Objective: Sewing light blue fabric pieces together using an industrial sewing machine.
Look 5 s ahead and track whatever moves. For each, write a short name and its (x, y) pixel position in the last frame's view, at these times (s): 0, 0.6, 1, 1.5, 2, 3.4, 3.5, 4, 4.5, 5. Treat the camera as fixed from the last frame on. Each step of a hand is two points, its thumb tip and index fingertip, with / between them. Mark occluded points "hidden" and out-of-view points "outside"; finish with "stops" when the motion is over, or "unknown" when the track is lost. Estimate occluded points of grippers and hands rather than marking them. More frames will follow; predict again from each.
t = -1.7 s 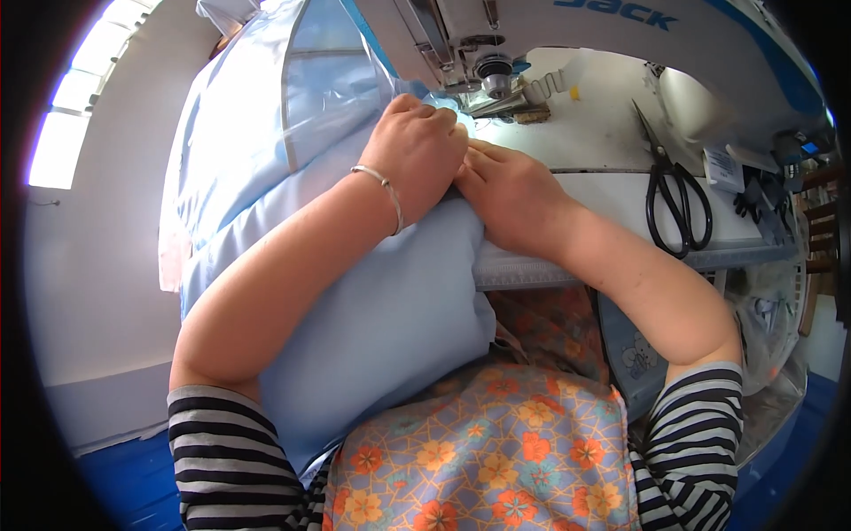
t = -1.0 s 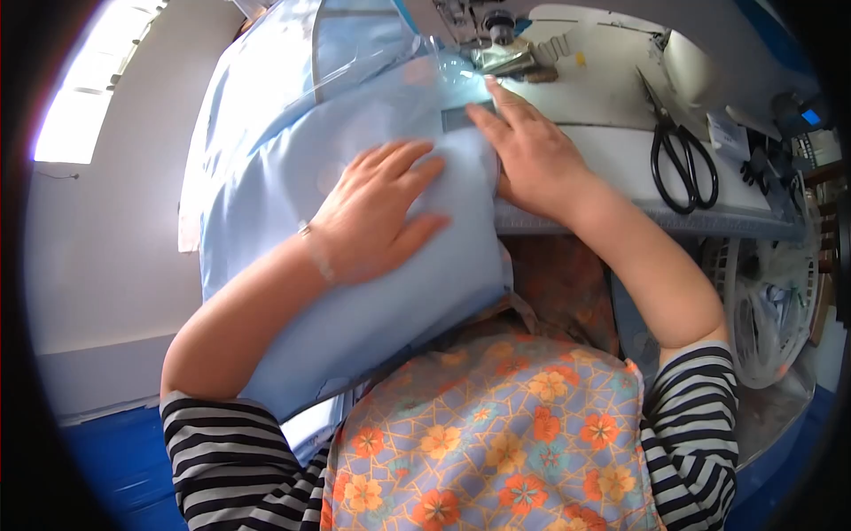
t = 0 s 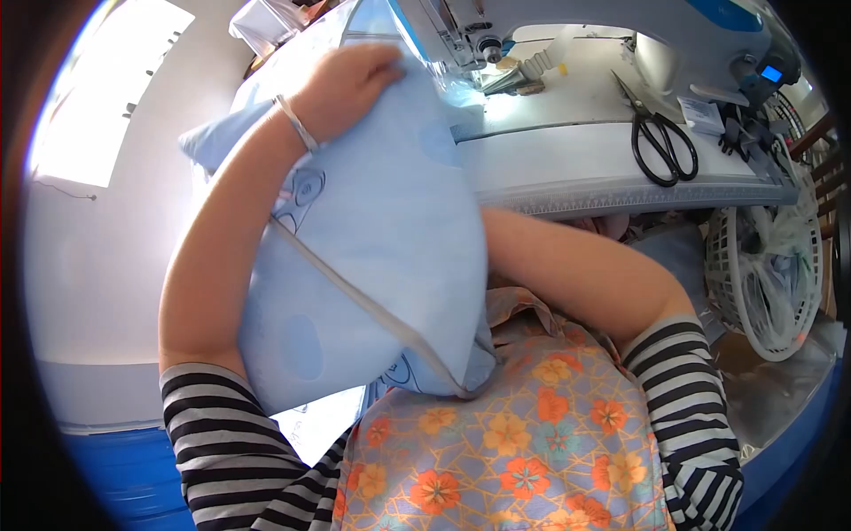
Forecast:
light blue fabric cover with clear plastic panel: (366, 219) (410, 250) (404, 230) (419, 238) (413, 229) (417, 216) (419, 217) (416, 195) stops
left hand: (385, 77)/(384, 68) (431, 170)/(443, 146) (437, 121)/(445, 115) (470, 162)/(473, 151) (467, 164)/(474, 144) (471, 134)/(483, 124) (475, 136)/(484, 126) (468, 114)/(480, 105) (456, 108)/(463, 100) (461, 113)/(478, 108)
right hand: (417, 231)/(396, 208) (602, 162)/(586, 154) (494, 200)/(496, 162) (502, 232)/(486, 197) (488, 203)/(476, 184) (516, 150)/(507, 142) (518, 148)/(508, 142) (496, 128)/(494, 126) (494, 137)/(482, 130) (509, 140)/(489, 125)

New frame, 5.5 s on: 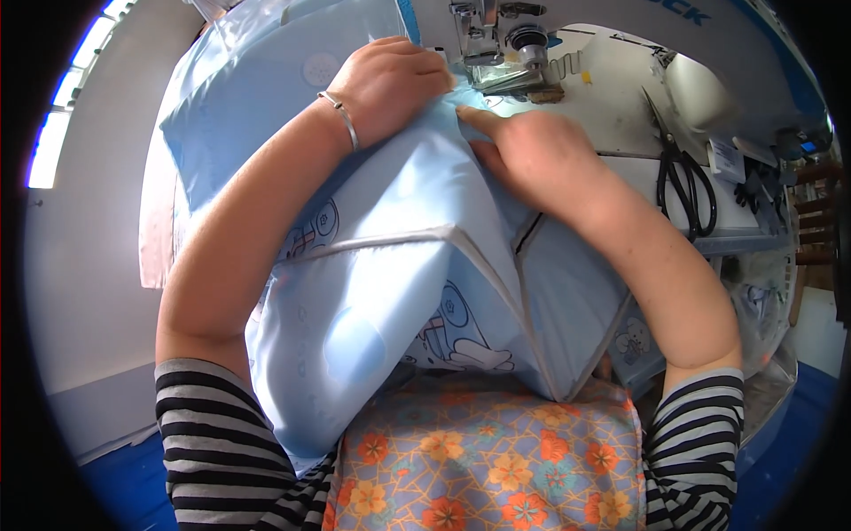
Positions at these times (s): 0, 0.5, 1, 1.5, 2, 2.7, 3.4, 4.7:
light blue fabric cover with clear plastic panel: (366, 199) (358, 189) (363, 183) (354, 231) (365, 220) (367, 240) (354, 225) (291, 186)
left hand: (424, 94)/(444, 82) (408, 66)/(425, 54) (449, 101)/(449, 93) (451, 125)/(453, 122) (460, 117)/(458, 115) (446, 132)/(449, 126) (453, 142)/(483, 106) (256, 163)/(252, 136)
right hand: (481, 147)/(469, 120) (478, 139)/(470, 108) (481, 138)/(469, 111) (492, 140)/(485, 134) (492, 133)/(488, 130) (479, 175)/(481, 143) (478, 148)/(483, 131) (434, 242)/(413, 185)

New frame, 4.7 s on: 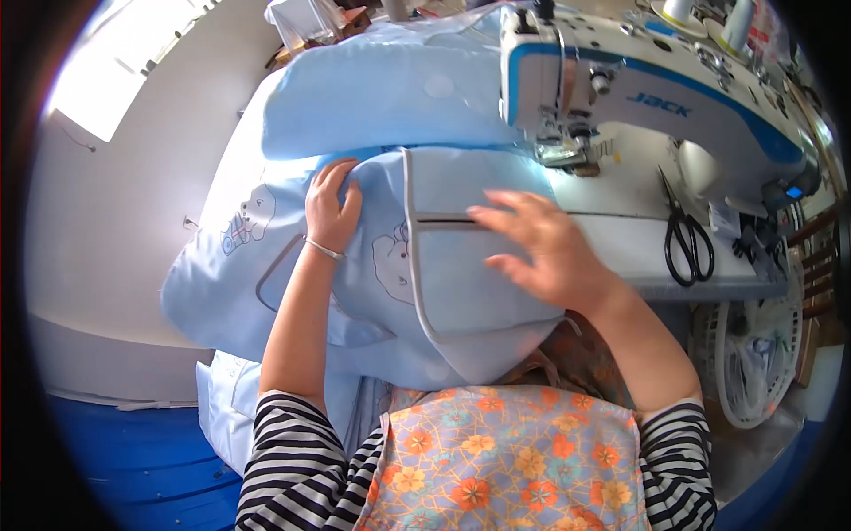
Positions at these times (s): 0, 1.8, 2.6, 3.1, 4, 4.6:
light blue fabric cover with clear plastic panel: (379, 212) (352, 236) (339, 212) (332, 237) (393, 233) (409, 212)
left hand: (353, 186)/(353, 163) (422, 432)/(404, 309) (406, 234)/(403, 227) (410, 247)/(408, 241) (522, 237)/(516, 232) (538, 234)/(525, 235)
right hand: (500, 268)/(491, 224) (499, 329)/(486, 312) (473, 306)/(450, 305) (529, 352)/(511, 354) (547, 320)/(532, 300) (556, 283)/(535, 263)

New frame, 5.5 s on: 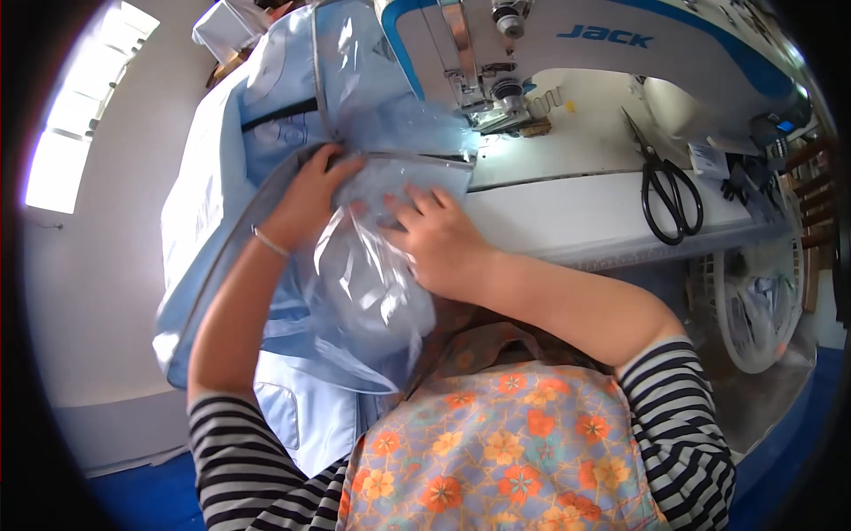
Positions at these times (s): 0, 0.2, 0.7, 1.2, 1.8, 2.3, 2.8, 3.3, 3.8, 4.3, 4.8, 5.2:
light blue fabric cover with clear plastic panel: (326, 199) (327, 196) (325, 222) (330, 220) (331, 195) (326, 213) (326, 213) (326, 213) (326, 213) (326, 213) (326, 213) (303, 279)
pale blue ribbon strip: hidden hidden hidden hidden hidden hidden (749, 280) (771, 297) (697, 305) (582, 239) (420, 273) (544, 530)
left hand: (358, 210)/(360, 160) (358, 207)/(359, 155) (464, 209)/(464, 154) (475, 214)/(464, 156) (461, 201)/(466, 153) (399, 195)/(414, 158) (342, 296)/(353, 265) (339, 280)/(351, 248) (651, 324)/(665, 262) (585, 242)/(584, 244) (353, 302)/(358, 271) (510, 504)/(523, 505)
right hand: (406, 251)/(388, 231) (407, 274)/(390, 257) (476, 310)/(459, 305) (455, 331)/(434, 318) (522, 319)/(510, 323) (748, 278)/(750, 280) (767, 277)/(764, 274) (783, 302)/(778, 301) (738, 304)/(727, 299) (589, 242)/(596, 245) (532, 274)/(503, 242) (368, 344)/(346, 333)

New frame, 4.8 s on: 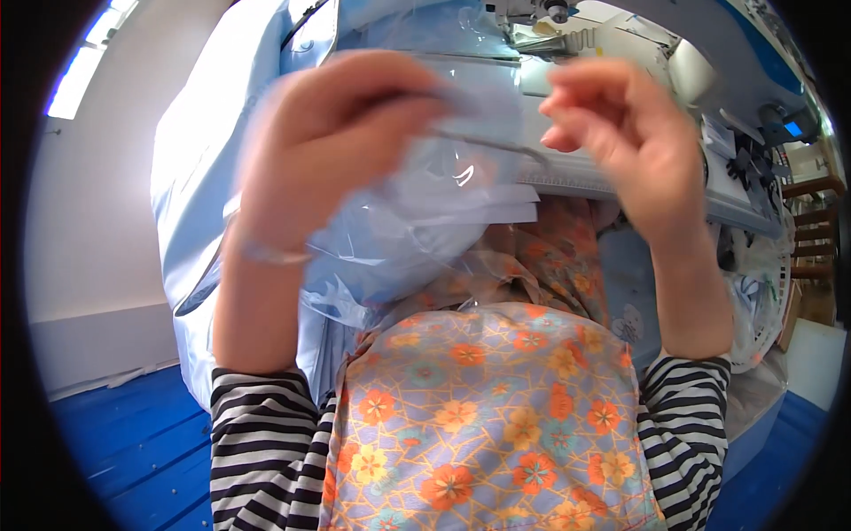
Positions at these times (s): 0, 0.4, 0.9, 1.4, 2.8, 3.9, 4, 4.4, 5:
light blue fabric cover with clear plastic panel: (299, 166) (308, 163) (349, 111) (349, 118) (338, 124) (349, 120) (348, 118) (346, 115) (355, 113)
pale blue ribbon strip: (459, 106) (549, 459) (495, 71) (503, 58) hidden hidden hidden hidden hidden
left hand: (381, 119)/(393, 97) (510, 417)/(526, 421) (485, 72)/(472, 73) (494, 63)/(485, 60) (386, 135)/(378, 88) (502, 90)/(507, 76) (499, 92)/(508, 74) (494, 94)/(508, 61) (492, 90)/(509, 58)
right hand: (564, 141)/(543, 98) (385, 166)/(365, 146) (448, 249)/(433, 229) (511, 147)/(514, 92) (510, 102)/(508, 89) (505, 190)/(486, 157) (506, 186)/(487, 151) (540, 107)/(534, 84) (533, 66)/(530, 54)

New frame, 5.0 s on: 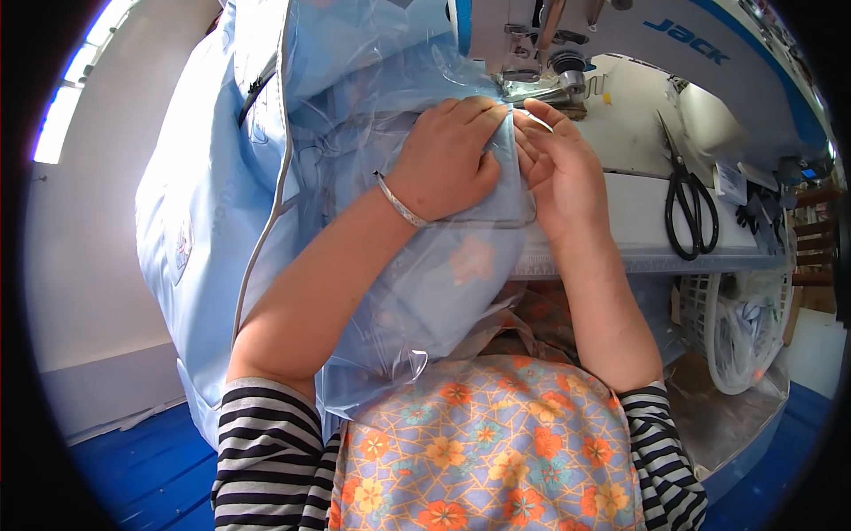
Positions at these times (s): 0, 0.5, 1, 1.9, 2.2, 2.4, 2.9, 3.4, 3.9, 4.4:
light blue fabric cover with clear plastic panel: (332, 199) (332, 203) (336, 200) (328, 189) (326, 200) (325, 200) (327, 185) (311, 221) (291, 211) (314, 233)
left hand: (486, 155)/(503, 112) (487, 152)/(505, 115) (487, 150)/(504, 112) (491, 181)/(506, 128) (482, 223)/(503, 162) (472, 220)/(504, 164) (485, 195)/(510, 151) (450, 187)/(447, 144) (401, 166)/(405, 120) (384, 168)/(388, 121)
right hand: (533, 126)/(527, 105) (533, 131)/(521, 101) (561, 138)/(551, 118) (558, 156)/(562, 144) (518, 282)/(499, 263) (502, 276)/(486, 253) (515, 233)/(496, 211) (528, 200)/(503, 159) (424, 235)/(409, 169) (467, 291)/(459, 255)

